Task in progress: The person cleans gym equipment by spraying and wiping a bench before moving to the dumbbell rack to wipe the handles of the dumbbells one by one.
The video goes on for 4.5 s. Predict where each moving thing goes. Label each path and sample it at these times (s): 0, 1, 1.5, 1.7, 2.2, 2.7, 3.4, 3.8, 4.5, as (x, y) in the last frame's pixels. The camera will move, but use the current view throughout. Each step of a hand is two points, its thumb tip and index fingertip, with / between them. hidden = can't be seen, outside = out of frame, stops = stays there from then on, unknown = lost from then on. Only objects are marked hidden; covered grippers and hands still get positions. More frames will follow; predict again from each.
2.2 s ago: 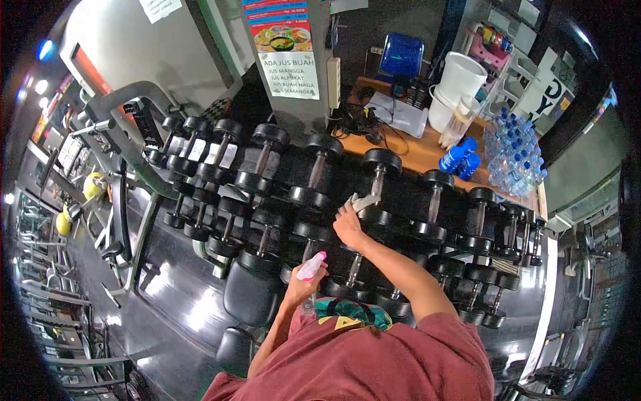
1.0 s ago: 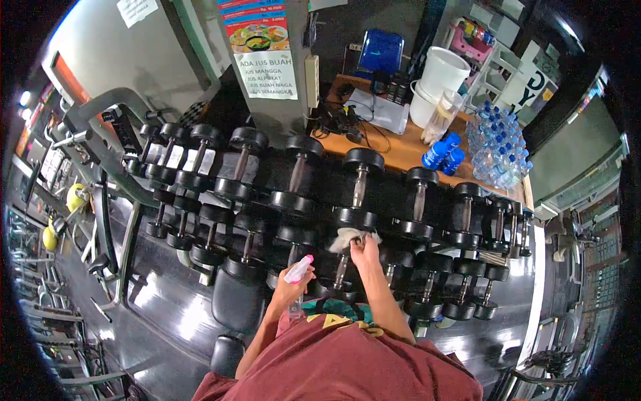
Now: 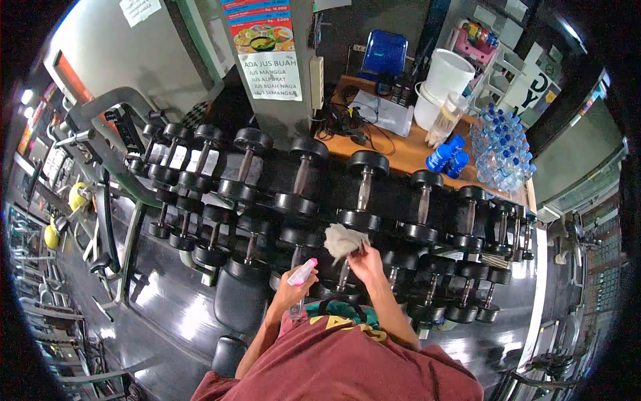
clear spray bottle with pink nozzle: (299, 284) (293, 297) (291, 302) (296, 303) (299, 309) (301, 309) (295, 306) (296, 304) (306, 300)
grey cleaning cloth: (344, 241) (332, 217) (399, 224) (393, 212) (374, 230) (362, 223) (375, 217) (347, 211) (380, 224)
left hand: (315, 276)/(316, 272) (309, 288)/(310, 284) (307, 294)/(308, 290) (313, 296)/(313, 292) (315, 302)/(316, 299) (317, 302)/(318, 297) (311, 299)/(311, 294) (312, 296)/(313, 293) (324, 294)/(325, 290)
right hand: (364, 241)/(358, 237) (343, 229)/(335, 219) (400, 239)/(402, 229) (383, 236)/(384, 228) (394, 232)/(387, 213) (374, 221)/(376, 204) (375, 230)/(384, 213) (350, 222)/(343, 210) (380, 235)/(387, 220)

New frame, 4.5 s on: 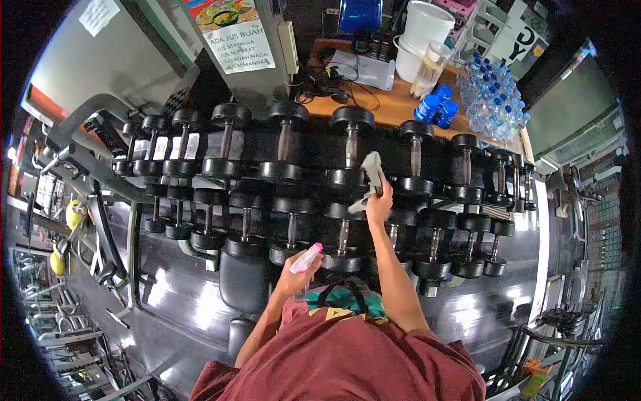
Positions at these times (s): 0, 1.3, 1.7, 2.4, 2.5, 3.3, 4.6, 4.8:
clear spray bottle with pink nozzle: (303, 269) (323, 254) (324, 254) (308, 270) (308, 269) (314, 262) (303, 269) (302, 271)
grey cleaning cloth: (372, 180) (400, 261) (385, 234) (345, 214) (346, 214) (336, 209) hidden hidden
left hand: (321, 260)/(321, 256) (333, 241)/(328, 237) (336, 245)/(334, 242) (319, 262)/(318, 262) (319, 260)/(319, 260) (325, 255)/(325, 253) (313, 262)/(312, 260) (313, 263)/(312, 262)
right hand: (373, 192)/(378, 176) (420, 259)/(409, 248) (385, 238)/(386, 234) (317, 219)/(318, 215) (317, 219)/(319, 215) (332, 215)/(323, 206) (358, 206)/(354, 197) (344, 206)/(339, 196)

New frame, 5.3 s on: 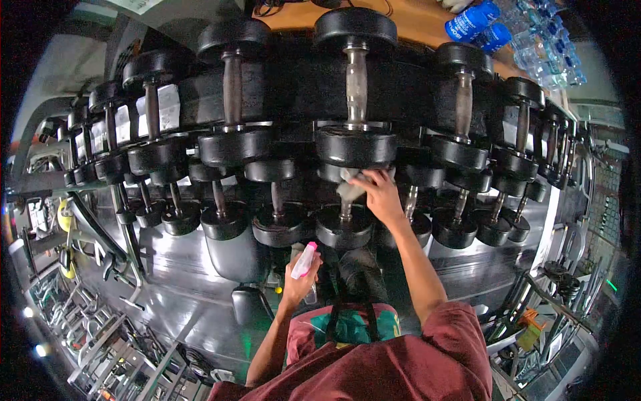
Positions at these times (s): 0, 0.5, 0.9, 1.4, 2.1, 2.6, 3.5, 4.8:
clear spray bottle with pink nozzle: (306, 270) (307, 285) (294, 295) (280, 302) (292, 309) (295, 291) (321, 261) (292, 278)
grey cleaning cloth: (354, 185) (361, 188) (348, 194) (309, 177) (352, 188) (360, 247) (400, 266) (324, 208)
left hand: (318, 260)/(318, 255) (319, 275)/(318, 270) (308, 287)/(307, 280) (291, 295)/(290, 289) (305, 304)/(305, 297) (308, 285)/(309, 281) (332, 248)/(329, 247) (302, 269)/(302, 267)
right hand: (371, 189)/(356, 181) (379, 176)/(374, 171) (354, 192)/(355, 183) (328, 172)/(326, 167) (345, 201)/(354, 184) (375, 252)/(361, 233) (424, 270)/(413, 252) (323, 216)/(319, 210)

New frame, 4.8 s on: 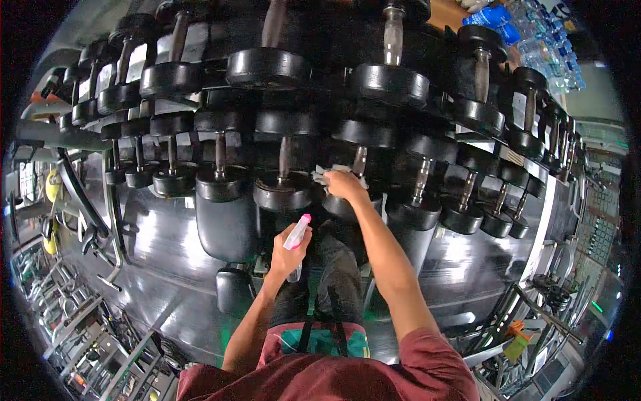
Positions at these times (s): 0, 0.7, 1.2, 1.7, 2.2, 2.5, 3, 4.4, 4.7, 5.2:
clear spray bottle with pink nozzle: (295, 244) (292, 249) (295, 247) (306, 258) (304, 265) (310, 264) (332, 269) (304, 289) stops
grey cleaning cloth: (334, 175) (368, 185) (335, 175) (382, 193) (381, 195) (398, 235) (406, 269) (360, 208) (376, 214) (349, 203)
left hand: (308, 233)/(308, 231) (307, 239)/(306, 237) (309, 237)/(309, 234) (321, 251)/(319, 246) (320, 260)/(319, 256) (326, 256)/(323, 252) (343, 258)/(342, 257) (314, 281)/(314, 276) (308, 284)/(307, 279) (312, 285)/(313, 281)
right hand: (332, 183)/(327, 179) (366, 193)/(363, 186) (335, 185)/(329, 180) (382, 194)/(381, 183) (388, 206)/(380, 191) (411, 242)/(410, 230) (418, 271)/(411, 256) (369, 222)/(359, 213) (376, 221)/(387, 206) (315, 218)/(312, 211)

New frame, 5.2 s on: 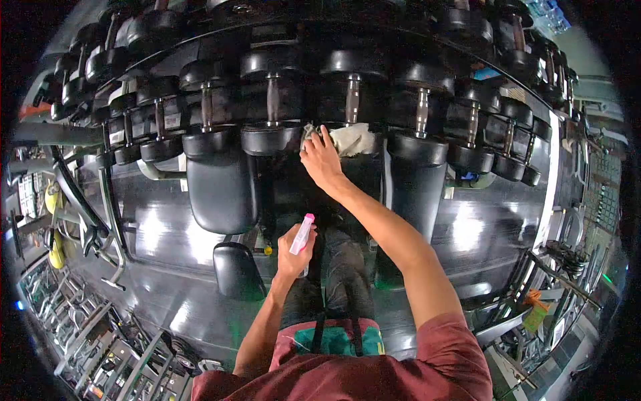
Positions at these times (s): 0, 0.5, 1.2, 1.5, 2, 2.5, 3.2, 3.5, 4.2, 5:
clear spray bottle with pink nozzle: (301, 243) (290, 244) (290, 251) (290, 252) (293, 255) (289, 269) (310, 291) (340, 319) (369, 312) (390, 201)
grey cleaning cloth: (346, 139) (370, 154) (364, 168) (345, 170) (350, 180) (314, 156) (417, 202) (452, 247) (489, 241) (530, 209)
left hand: (312, 232)/(312, 228) (300, 235)/(301, 229) (301, 242)/(301, 239) (301, 243)/(301, 240) (305, 246)/(305, 242) (300, 260)/(299, 258) (331, 283)/(328, 274) (361, 319)/(359, 299) (391, 305)/(403, 284) (411, 199)/(406, 182)
right hand: (310, 158)/(306, 152) (374, 171)/(375, 151) (367, 171)/(370, 160) (357, 159)/(352, 154) (365, 176)/(360, 168) (330, 149)/(326, 144) (431, 204)/(429, 191) (466, 258)/(458, 241) (503, 257)/(495, 234) (539, 228)/(534, 200)

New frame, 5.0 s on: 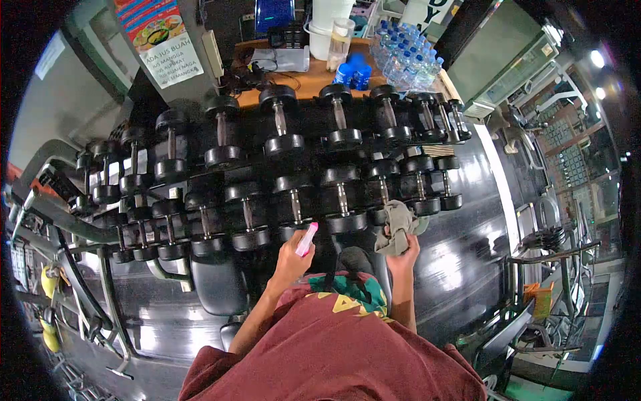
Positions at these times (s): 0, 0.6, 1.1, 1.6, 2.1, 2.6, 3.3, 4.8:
clear spray bottle with pink nozzle: (303, 248) (325, 194) (344, 129) (335, 107) (330, 103) (325, 131) (343, 137) (344, 140)
grey cleaning cloth: (399, 227) (399, 171) (408, 152) (395, 122) (377, 84) (340, 86) (326, 81) (328, 90)
left hand: (312, 244)/(308, 238) (335, 187)/(332, 186) (353, 116)/(347, 114) (344, 89)/(338, 92) (338, 88)/(332, 89) (334, 120)/(333, 123) (350, 129)/(348, 126) (350, 136)/(347, 130)
right hand: (409, 233)/(401, 221) (413, 174)/(400, 166) (413, 161)/(408, 155) (400, 135)/(401, 123) (379, 86)/(376, 81) (349, 98)/(340, 87) (330, 87)/(321, 81) (332, 90)/(318, 91)

